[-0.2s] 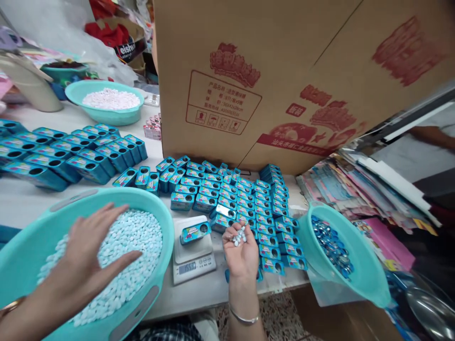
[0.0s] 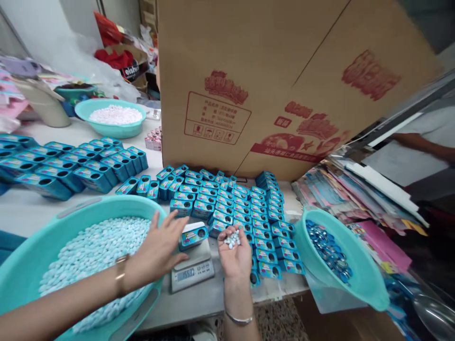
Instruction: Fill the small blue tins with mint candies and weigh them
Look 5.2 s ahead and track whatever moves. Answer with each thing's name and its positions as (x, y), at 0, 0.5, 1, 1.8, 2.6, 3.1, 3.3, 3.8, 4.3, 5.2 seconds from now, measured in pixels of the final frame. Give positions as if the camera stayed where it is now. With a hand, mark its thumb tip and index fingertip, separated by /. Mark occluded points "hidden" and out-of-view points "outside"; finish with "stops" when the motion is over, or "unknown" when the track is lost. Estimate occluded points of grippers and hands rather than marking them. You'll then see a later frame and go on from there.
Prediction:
small blue tin: (193, 236) (151, 230) (92, 258) (163, 227) (195, 236) stops
handful of pale blue mints: (232, 239) (198, 245) (128, 259) (217, 243) (247, 252) (233, 239) (226, 238) (219, 255) (219, 260) (238, 257)
left hand: (184, 252)/(190, 224) (145, 240)/(155, 222) (61, 274)/(90, 256) (164, 240)/(164, 214) unknown
right hand: (238, 228)/(238, 229) (209, 229)/(204, 231) (145, 232)/(136, 239) (225, 228)/(221, 230) (255, 237)/(252, 238) (241, 225)/(239, 226) (236, 226)/(233, 226) (224, 237)/(221, 237) (224, 242)/(223, 243) (246, 243)/(245, 244)

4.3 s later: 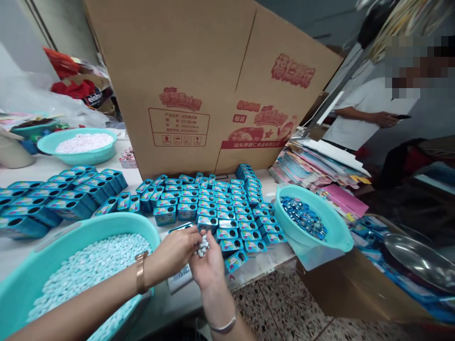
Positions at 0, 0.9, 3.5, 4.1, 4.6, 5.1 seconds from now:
small blue tin: hidden hidden hidden (188, 221) (188, 237) (184, 239)
small blue tin: hidden hidden hidden (177, 241) (173, 257) (97, 260)
handful of pale blue mints: (203, 246) (220, 240) (214, 232) (249, 253) (250, 251) (229, 236)
left hand: (197, 244)/(201, 248) (196, 222)/(192, 224) unknown
right hand: (206, 230)/(203, 230) (226, 227)/(224, 228) (218, 221)/(219, 222) (253, 240)/(256, 241) (253, 240)/(255, 239) (230, 225)/(231, 227)

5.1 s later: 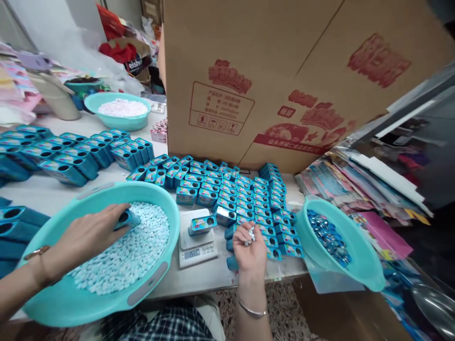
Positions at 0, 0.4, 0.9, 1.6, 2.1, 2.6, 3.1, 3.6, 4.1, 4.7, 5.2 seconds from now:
small blue tin: (202, 224) (202, 224) (206, 219) (136, 231) (133, 229) (174, 221) (200, 216) (199, 221) (199, 221) (200, 218) (202, 217)
small blue tin: (125, 221) (133, 223) (120, 228) stops
handful of pale blue mints: (250, 235) (244, 229) (240, 234) (174, 236) (169, 235) (192, 232) (250, 237) (253, 240) (241, 221) (228, 213) (226, 211)
left hand: (129, 223)/(130, 208) (150, 232)/(148, 201) (201, 225)/(206, 214) (133, 239)/(147, 223) (127, 238)/(143, 218) unknown
right hand: (253, 224)/(254, 226) (247, 217)/(248, 219) (247, 224)/(246, 222) (183, 219)/(178, 222) (180, 217)/(174, 221) (202, 217)/(199, 219) (256, 226)/(256, 227) (260, 227)/(261, 230) (246, 209)/(245, 210) (238, 202)/(235, 204) (235, 198)/(231, 202)

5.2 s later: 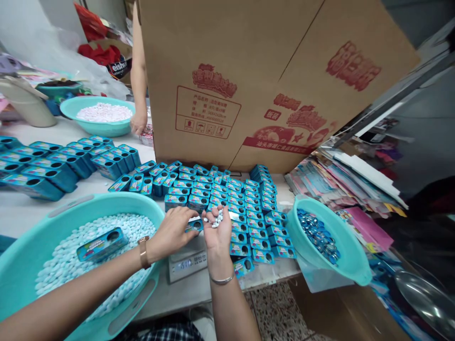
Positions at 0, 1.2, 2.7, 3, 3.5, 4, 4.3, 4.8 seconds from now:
small blue tin: (192, 226) (188, 230) (189, 229) (190, 228) (104, 161) hidden hidden hidden
small blue tin: (102, 245) (102, 245) (102, 245) (102, 245) (102, 245) (102, 245) (104, 242) (181, 218)
handful of pale blue mints: (216, 219) (249, 227) hidden hidden hidden hidden hidden (235, 237)
left hand: (198, 231)/(199, 218) (179, 223)/(182, 212) (187, 231)/(189, 216) (190, 237)/(193, 220) (106, 165)/(102, 157) (92, 175)/(92, 179) (102, 249)/(106, 225) (184, 229)/(185, 217)
right hand: (226, 205)/(221, 209) (257, 210)/(258, 216) (199, 221)/(196, 217) (208, 215)/(204, 214) (234, 217)/(227, 214) (214, 213)/(210, 213) (210, 213)/(206, 212) (235, 221)/(233, 223)

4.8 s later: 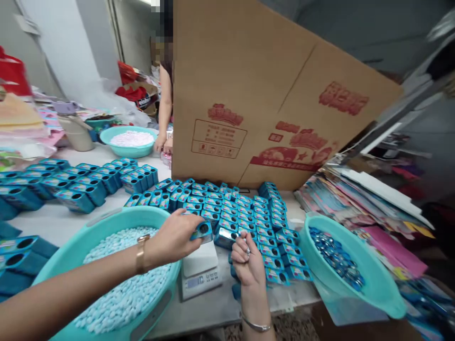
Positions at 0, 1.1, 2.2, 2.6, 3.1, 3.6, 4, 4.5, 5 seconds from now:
small blue tin: (198, 228) (202, 241) (118, 247) (120, 261) (121, 258) (121, 244) (129, 256) (134, 252) (163, 234)
handful of pale blue mints: (247, 250) (237, 239) (158, 249) (138, 254) (137, 257) (157, 248) (154, 255) (159, 252) (185, 247)
right hand: (247, 234)/(245, 236) (238, 225)/(239, 225) (165, 233)/(162, 239) (144, 239)/(140, 242) (140, 239)/(135, 241) (163, 231)/(160, 232) (161, 237)/(156, 238) (166, 234)/(161, 236) (192, 230)/(189, 230)

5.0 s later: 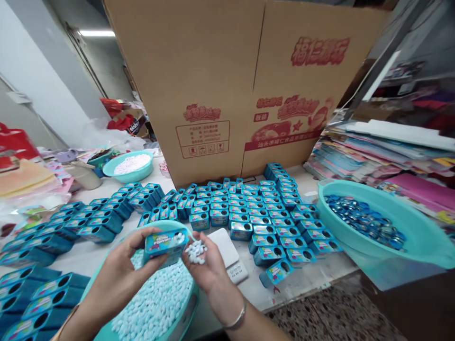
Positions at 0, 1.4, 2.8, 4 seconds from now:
small blue tin: (166, 245) (211, 240) (216, 231) (217, 237)
handful of pale blue mints: (196, 251) (243, 223) (232, 221) (256, 230)
left hand: (167, 252)/(163, 230) (143, 285)/(135, 261) (221, 229)/(224, 226) (221, 237)/(223, 227)
right hand: (199, 233)/(197, 234) (245, 207)/(243, 209) (236, 206)/(233, 209) (257, 212)/(260, 216)

